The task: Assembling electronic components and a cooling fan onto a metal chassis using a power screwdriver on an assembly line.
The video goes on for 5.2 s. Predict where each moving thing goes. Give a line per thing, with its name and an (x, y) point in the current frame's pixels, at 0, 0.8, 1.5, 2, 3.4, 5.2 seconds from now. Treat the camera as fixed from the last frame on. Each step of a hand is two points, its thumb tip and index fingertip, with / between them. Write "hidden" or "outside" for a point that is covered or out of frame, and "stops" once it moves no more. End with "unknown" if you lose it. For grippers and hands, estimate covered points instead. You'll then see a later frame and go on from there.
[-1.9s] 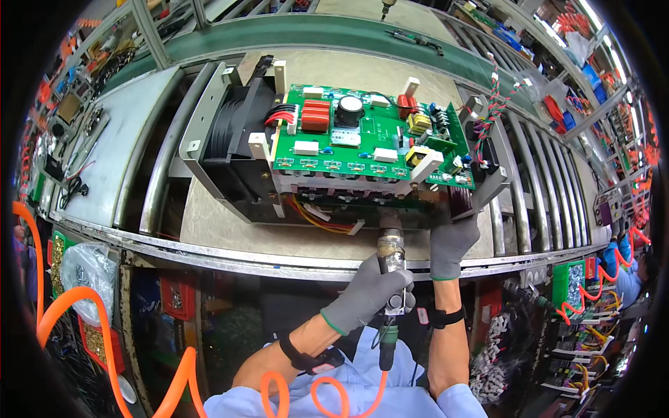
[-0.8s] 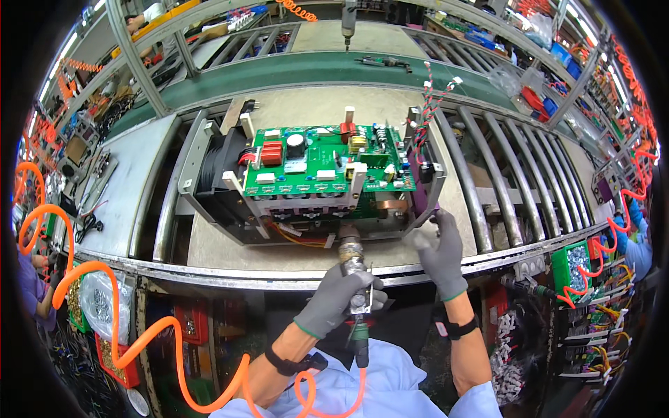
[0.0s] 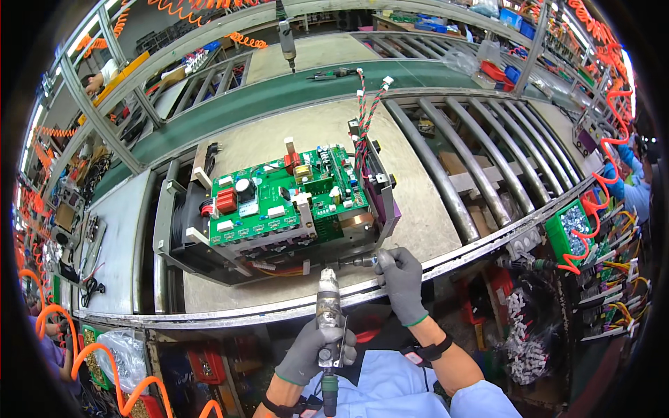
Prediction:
pneumatic nut driver with green grip: (329, 329) (337, 319) (358, 299) (366, 278) (348, 287) (155, 341)
beige pallet board: (308, 204) (308, 204) (308, 204) (308, 204) (308, 204) (284, 201)
left hand: (339, 331)/(345, 324) (346, 325)/(352, 317) (363, 287)/(363, 282) (362, 260)/(367, 258) (349, 254)/(355, 261) (158, 339)/(160, 333)
right hand: (381, 251)/(380, 259) (386, 243)/(382, 253) (395, 249)/(396, 225) (377, 253)/(383, 231) (372, 242)/(379, 233) (196, 316)/(194, 305)

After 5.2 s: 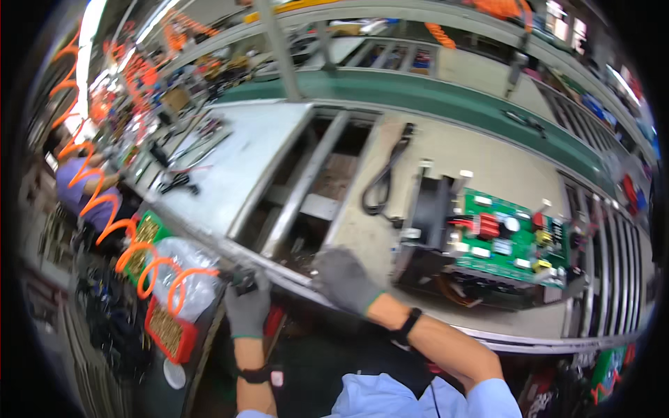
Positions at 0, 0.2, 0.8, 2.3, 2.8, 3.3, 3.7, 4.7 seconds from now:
assembled chassis with green circuit board: (486, 242) (483, 244) (529, 256) hidden hidden (642, 298) stops
beige pallet board: (455, 219) (484, 225) (542, 247) (632, 273) stops
white pallet board: (230, 162) (230, 162) (230, 162) (261, 161) (331, 197) (410, 213) (433, 212) (450, 214)
metal chassis with cooling fan: (186, 152) (186, 152) (186, 152) (186, 152) (186, 152) (186, 152) (389, 200) (432, 267)
purple and gray control panel: hidden hidden hidden hidden (298, 126) (298, 126) (298, 126) (512, 176)
left hand: (245, 278)/(250, 274) (243, 285)/(259, 276) (311, 255)/(321, 256) (311, 231)/(292, 226) (452, 285)/(414, 271) (384, 259)/(356, 239) (387, 242)/(345, 209) (398, 303)/(397, 294)
right hand: (316, 284)/(319, 272) (308, 278)/(311, 272) (360, 291)/(364, 286) (561, 333)/(560, 332) (566, 322)/(565, 324) (561, 323)/(568, 311) (491, 260)/(497, 239) (512, 202)/(509, 196)

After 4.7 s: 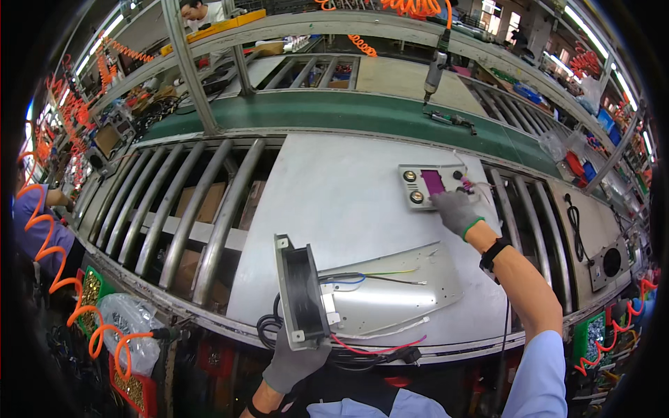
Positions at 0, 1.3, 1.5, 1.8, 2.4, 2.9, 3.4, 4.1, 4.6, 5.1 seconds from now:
metal chassis with cooling fan: (361, 293) (382, 296) (381, 305) (397, 318) (397, 322) (398, 321) (432, 310) (393, 281) (413, 294) (409, 322)
black power cord: (350, 358) hidden hidden (262, 235) (310, 216) stops
left hand: (328, 337)/(325, 328) (284, 334)/(289, 318) (245, 308)/(245, 290) (273, 231)/(265, 217) (346, 365)/(334, 351) (342, 360)/(338, 354) (342, 295)/(343, 286) (305, 274)/(296, 255) (251, 344)/(219, 319) (175, 396)/(168, 393)
right hand: (441, 209)/(438, 203) (377, 324)/(382, 313) (381, 333)/(388, 325) (416, 337)/(421, 330) (356, 395)/(358, 375) (414, 355)/(419, 344) (449, 309)/(461, 289) (302, 291)/(304, 256) (368, 319)/(374, 291) (383, 360)/(371, 339)

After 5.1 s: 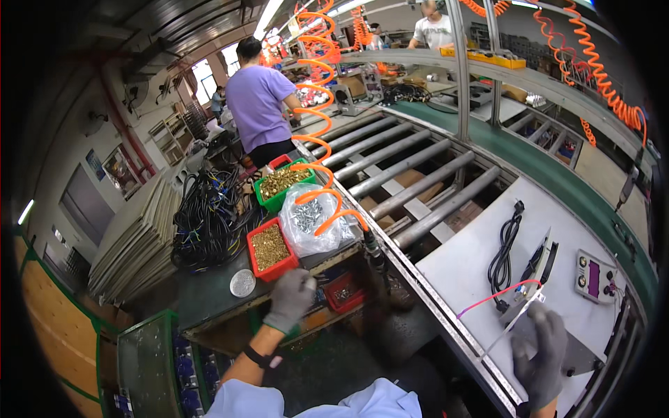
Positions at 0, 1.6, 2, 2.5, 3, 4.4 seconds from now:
left hand: (312, 282)/(307, 276) (468, 331)/(472, 325) (456, 330)/(460, 324) (451, 330)/(455, 323) (445, 332)/(449, 326) (514, 365)/(518, 361)
right hand: (521, 341)/(534, 312) (551, 331)/(567, 323) (567, 410)/(578, 406) unknown

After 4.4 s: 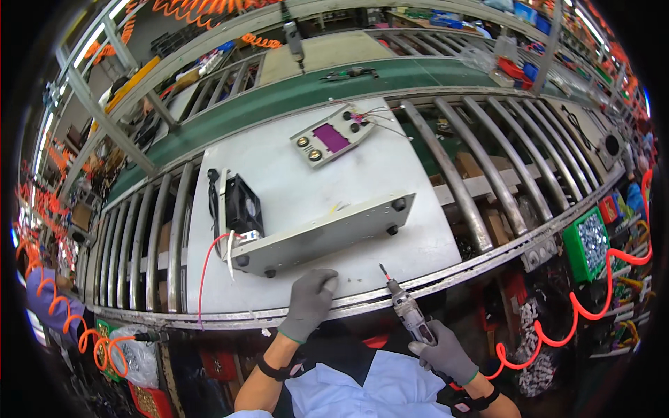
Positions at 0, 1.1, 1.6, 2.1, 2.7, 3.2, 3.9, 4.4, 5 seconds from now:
silver pneumatic screwdriver with red tip: (409, 311) (400, 321) (405, 318) (405, 320) (397, 353) (382, 349) (357, 336) (352, 328) (356, 330)
right hand: (411, 345)/(420, 337) (394, 348)/(403, 332) (393, 347)/(400, 331) (393, 347)/(400, 330) (400, 378)/(407, 350) (382, 389)/(383, 374) (383, 363)/(386, 343) (388, 353)/(393, 339) (386, 349)/(393, 334)

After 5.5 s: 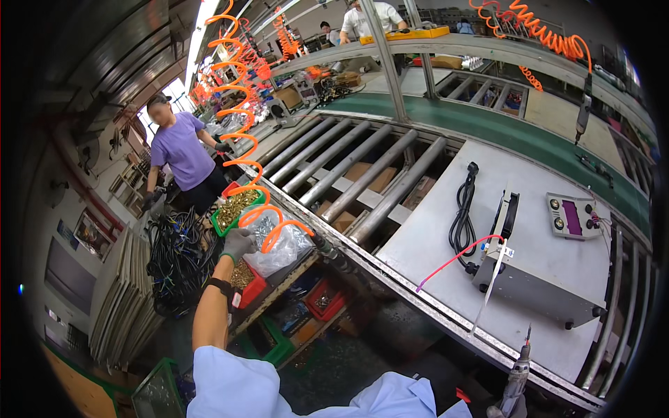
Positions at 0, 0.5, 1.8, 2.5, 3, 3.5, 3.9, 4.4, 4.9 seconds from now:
metal chassis with cooling fan: (528, 284) (528, 284) (528, 284) (528, 284) (528, 284) (533, 283) (535, 284) (532, 286) (547, 286)
silver pneumatic screwdriver with red tip: (515, 382) (515, 381) (528, 389) (528, 374) (536, 363) (539, 363) (545, 363) (540, 361) (528, 385)
left hand: (253, 235)/(255, 237) (238, 221)/(246, 219) (512, 325)/(511, 320) (552, 303)/(556, 296) (574, 265)/(568, 268) (568, 285)/(561, 284) (566, 292)/(559, 291) (566, 291)/(559, 292) (554, 309)/(557, 301)
right hand: (493, 407)/(504, 402) (492, 405)/(503, 400) (504, 412)/(512, 407) (505, 397)/(513, 391) (513, 386)/(523, 381) (517, 386)/(519, 384) (526, 387)/(524, 387) (523, 381)/(518, 384) (508, 404)/(510, 404)

